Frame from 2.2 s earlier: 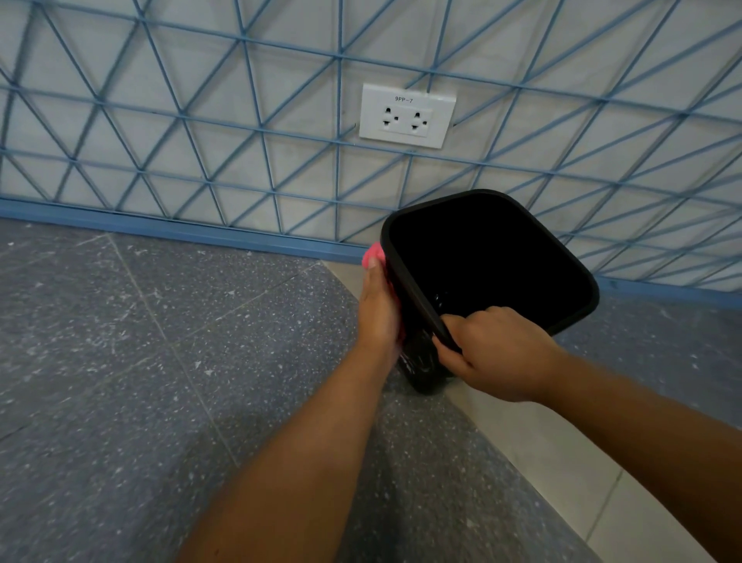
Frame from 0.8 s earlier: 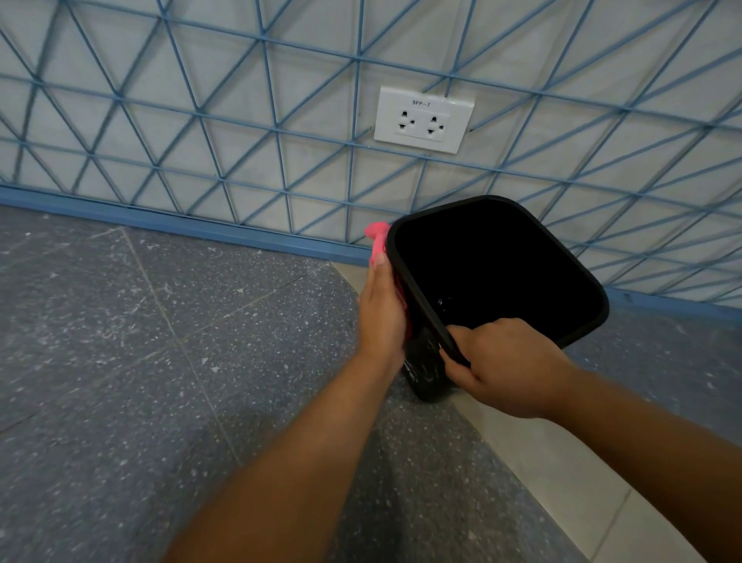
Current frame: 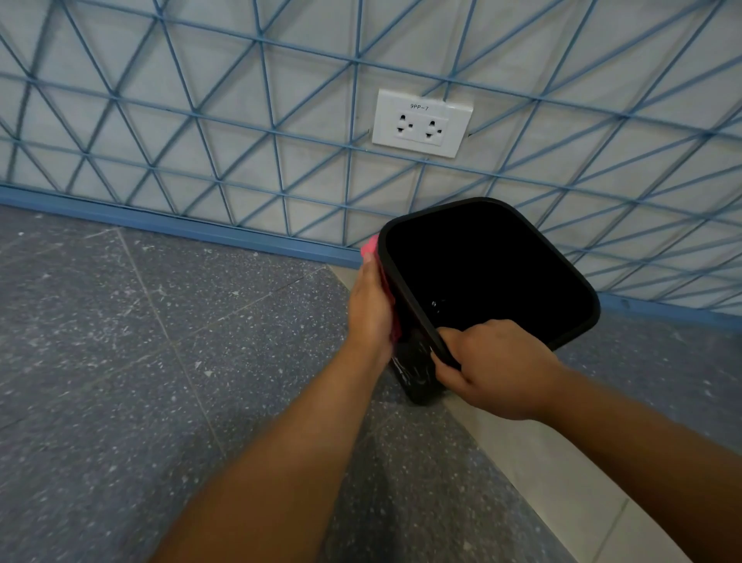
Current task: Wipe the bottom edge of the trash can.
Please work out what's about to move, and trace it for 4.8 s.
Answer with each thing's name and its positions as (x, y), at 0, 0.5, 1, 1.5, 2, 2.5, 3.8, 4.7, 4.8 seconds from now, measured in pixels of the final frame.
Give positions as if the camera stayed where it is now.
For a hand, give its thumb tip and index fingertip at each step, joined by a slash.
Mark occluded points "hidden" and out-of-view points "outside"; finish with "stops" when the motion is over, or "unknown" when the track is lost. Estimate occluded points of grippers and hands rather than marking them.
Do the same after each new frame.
pink rag: (370, 251) (372, 281) (369, 265) (367, 260) (371, 338) (369, 291) (370, 292) (371, 281) (373, 268)
left hand: (380, 244)/(401, 248) (379, 265)/(383, 255) (378, 264)/(388, 252) (378, 254)/(392, 252) (370, 305)/(397, 308) (372, 286)/(388, 280) (370, 289)/(390, 283) (376, 279)/(385, 272) (377, 271)/(387, 263)
right hand: (428, 356)/(448, 363) (426, 355)/(449, 366) (428, 360)/(450, 371) (424, 358)/(450, 368) (429, 360)/(448, 369) (428, 362)/(456, 378) (427, 361)/(450, 373) (422, 357)/(444, 367) (420, 356)/(444, 367)

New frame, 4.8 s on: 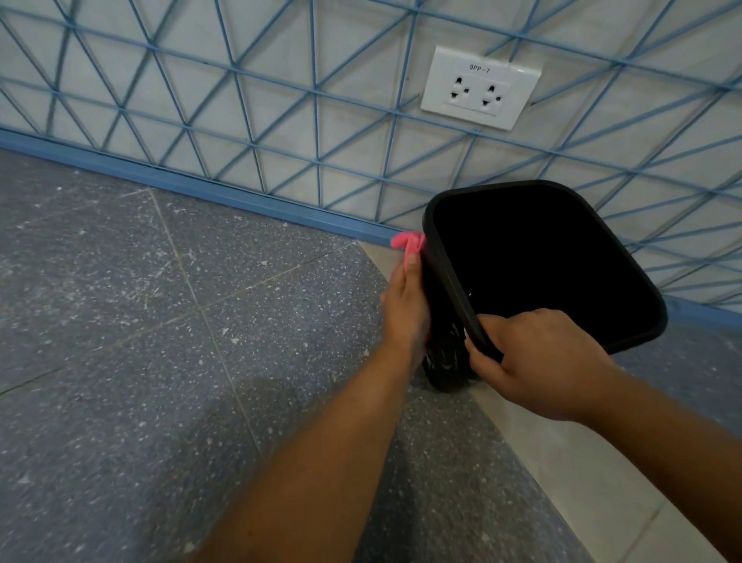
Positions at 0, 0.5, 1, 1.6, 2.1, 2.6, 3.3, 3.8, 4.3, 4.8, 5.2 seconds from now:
pink rag: (410, 246) (405, 277) (413, 251) (414, 280) (404, 277) (399, 270) (397, 285) (402, 256) (401, 259) (401, 264) (410, 298)
left hand: (416, 250)/(425, 242) (410, 264)/(429, 266) (423, 242)/(441, 245) (414, 250)/(439, 254) (415, 260)/(438, 270) (415, 266)/(420, 256) (411, 275)/(426, 273) (408, 258)/(424, 250) (411, 253)/(430, 252) (413, 265)/(433, 263) (412, 263)/(432, 269)

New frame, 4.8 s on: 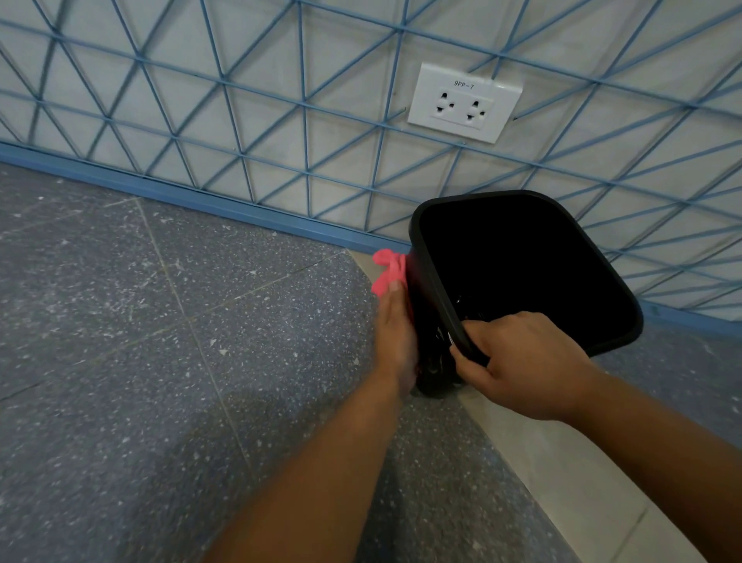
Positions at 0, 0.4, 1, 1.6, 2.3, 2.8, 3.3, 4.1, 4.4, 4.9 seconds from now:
pink rag: (391, 273) (399, 306) (397, 341) (399, 341) (407, 318) (400, 332) (399, 322) (391, 322) (391, 325) (400, 317)
left hand: (403, 274)/(422, 271) (401, 272)/(421, 277) (395, 330)/(411, 319) (409, 320)/(432, 316) (414, 311)/(434, 307) (413, 315)/(426, 309) (413, 318)/(418, 301) (405, 305)/(423, 301) (406, 307)/(426, 307) (409, 313)/(431, 308)

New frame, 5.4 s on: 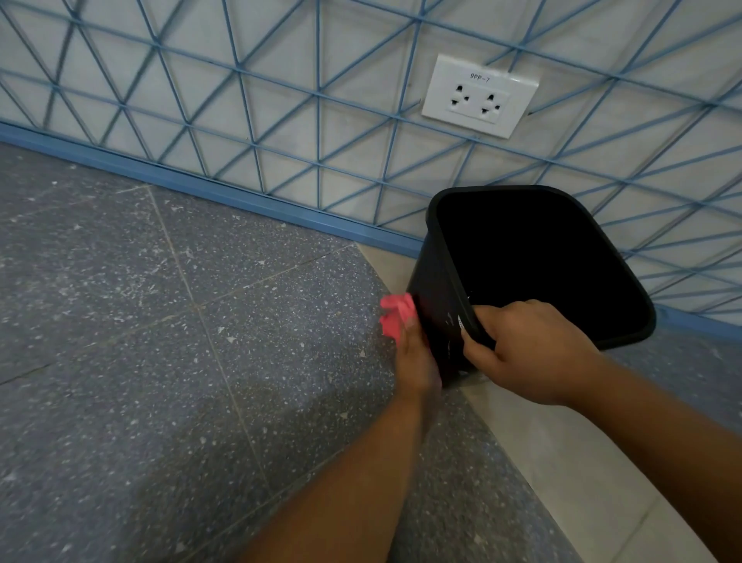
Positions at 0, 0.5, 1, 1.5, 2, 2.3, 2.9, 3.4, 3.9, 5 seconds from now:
black plastic trash can: (523, 276) (523, 276) (521, 276) (522, 278) (520, 278) (521, 280) (523, 280) (522, 293) (516, 299) (551, 314)
pink rag: (399, 317) (407, 322) (401, 330) (408, 319) (403, 330) (409, 341) (407, 326) (385, 341) (380, 327) (434, 310)
left hand: (411, 303)/(432, 298) (417, 316)/(432, 303) (412, 313)/(433, 310) (419, 323)/(429, 310) (413, 317)/(427, 314) (413, 325)/(428, 320) (423, 335)/(428, 320) (372, 305)/(398, 310) (363, 303)/(382, 298) (425, 309)/(447, 298)
right hand: (459, 335)/(485, 348) (458, 336)/(479, 347) (456, 334)/(478, 346) (455, 334)/(479, 349) (455, 335)/(486, 349) (457, 336)/(485, 348) (458, 336)/(485, 348) (456, 310)/(481, 346) (478, 314)/(467, 343) (448, 346)/(473, 351)

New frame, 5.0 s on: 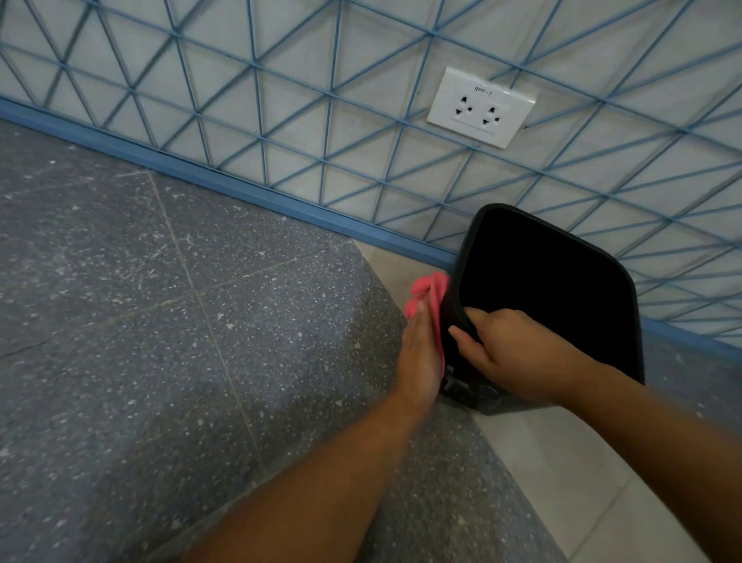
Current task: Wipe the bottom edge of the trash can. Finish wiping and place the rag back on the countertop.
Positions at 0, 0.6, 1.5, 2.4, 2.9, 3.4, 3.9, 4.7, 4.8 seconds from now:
black plastic trash can: (539, 306) (542, 307) (543, 306) (548, 301) (553, 300) (551, 299) stops
pink rag: (430, 303) (426, 292) (428, 302) (429, 320) (439, 310) (434, 283) (440, 314) (436, 306) (444, 294)
left hand: (422, 301)/(442, 293) (438, 295)/(455, 288) (428, 305)/(444, 298) (433, 314)/(446, 299) (437, 316)/(445, 293) (430, 293)/(450, 283) (433, 316)/(452, 304) (433, 292)/(455, 287) (432, 286)/(460, 280)
right hand: (445, 333)/(467, 339) (446, 324)/(466, 333) (448, 319)/(467, 325) (454, 311)/(472, 323) (453, 310)/(472, 322) (450, 305)/(467, 317) (452, 304)/(469, 317) (447, 294)/(463, 308) (447, 293)/(463, 309)

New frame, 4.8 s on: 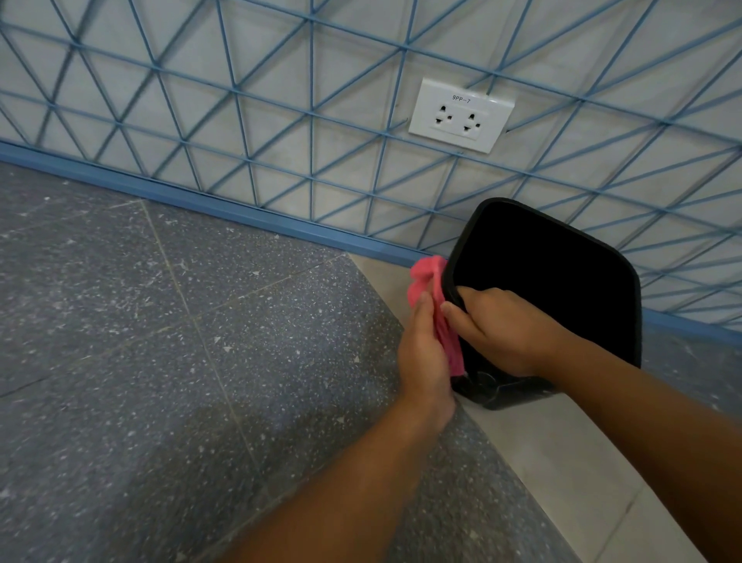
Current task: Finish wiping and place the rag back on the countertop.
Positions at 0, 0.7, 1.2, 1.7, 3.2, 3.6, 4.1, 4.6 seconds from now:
black plastic trash can: (540, 302) (541, 302) (538, 302) (538, 301) (533, 307) (531, 316) (530, 306) (532, 300)
pink rag: (437, 304) (429, 310) (427, 323) (429, 320) (407, 354) (372, 322) (406, 328) (417, 339)
left hand: (425, 297)/(452, 288) (433, 311)/(437, 286) (421, 310)/(428, 290) (431, 319)/(430, 295) (397, 328)/(403, 323) (364, 290)/(373, 291) (406, 302)/(419, 293) (418, 307)/(418, 301)
right hand: (438, 305)/(456, 319) (438, 304)/(462, 322) (438, 301)/(458, 316) (438, 300)/(462, 319) (436, 293)/(462, 315) (430, 253)/(456, 296) (454, 313)/(450, 316) (455, 313)/(444, 316)

